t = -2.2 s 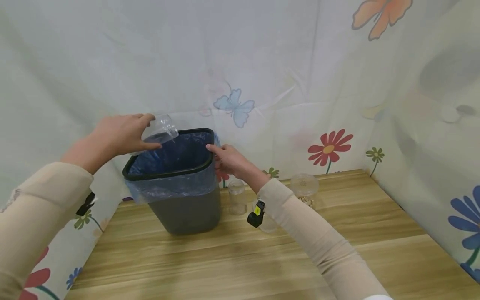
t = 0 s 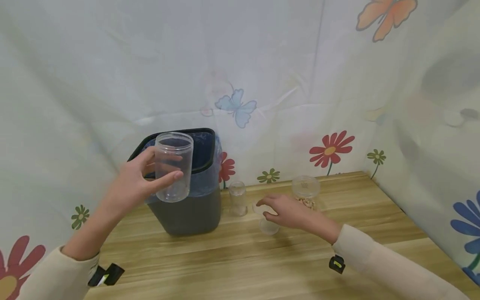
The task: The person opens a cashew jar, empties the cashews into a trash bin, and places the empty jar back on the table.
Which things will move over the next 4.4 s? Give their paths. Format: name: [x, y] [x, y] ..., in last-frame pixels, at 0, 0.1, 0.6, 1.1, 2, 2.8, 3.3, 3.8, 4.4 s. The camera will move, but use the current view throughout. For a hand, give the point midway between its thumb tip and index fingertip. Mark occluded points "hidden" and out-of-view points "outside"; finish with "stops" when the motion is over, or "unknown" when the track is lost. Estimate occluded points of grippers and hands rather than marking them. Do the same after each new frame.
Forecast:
small clear plastic jar: [173, 167] [177, 174] [204, 210] [225, 223] [239, 220] [239, 213] [240, 208] stops
small clear plastic lid: [269, 227] [269, 227] [269, 227] [269, 224] [265, 225] [261, 219] [260, 215] stops
left hand: [177, 165] [181, 171] [204, 206] [225, 219] [237, 214] [236, 207] [236, 203] [235, 201] [235, 196]
right hand: [255, 209] [258, 211] [268, 216] [274, 222] [270, 225] [267, 221] [266, 219] [266, 219] [267, 211]

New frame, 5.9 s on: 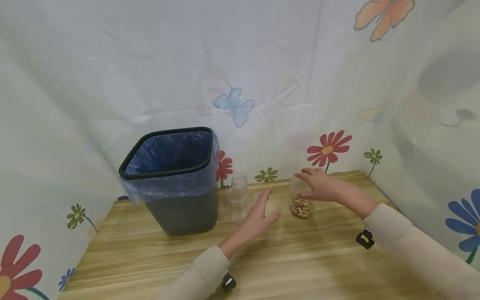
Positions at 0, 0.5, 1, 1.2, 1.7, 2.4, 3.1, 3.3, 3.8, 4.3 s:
left hand: [271, 197] [287, 194] [299, 189] [300, 191] [297, 194] stops
right hand: [290, 184] [289, 184] [289, 185] [289, 185] [290, 191] [283, 177] [285, 191] [286, 194] [282, 181] [289, 187]

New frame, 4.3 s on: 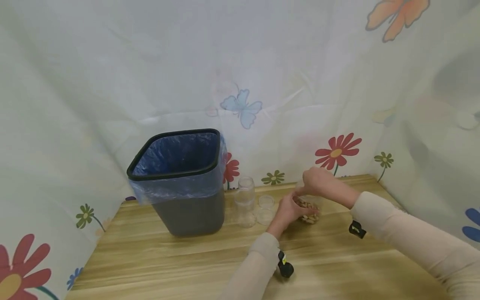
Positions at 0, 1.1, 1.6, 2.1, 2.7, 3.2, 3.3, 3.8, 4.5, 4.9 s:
wide clear plastic lid: [307, 188] [306, 190] [307, 190] [307, 189] [308, 189] [308, 188] [309, 188] [319, 177] [332, 167] [338, 171]
right hand: [297, 190] [295, 190] [294, 193] [292, 184] [293, 191] [291, 189] [292, 189] [301, 179] [318, 168] [323, 172]

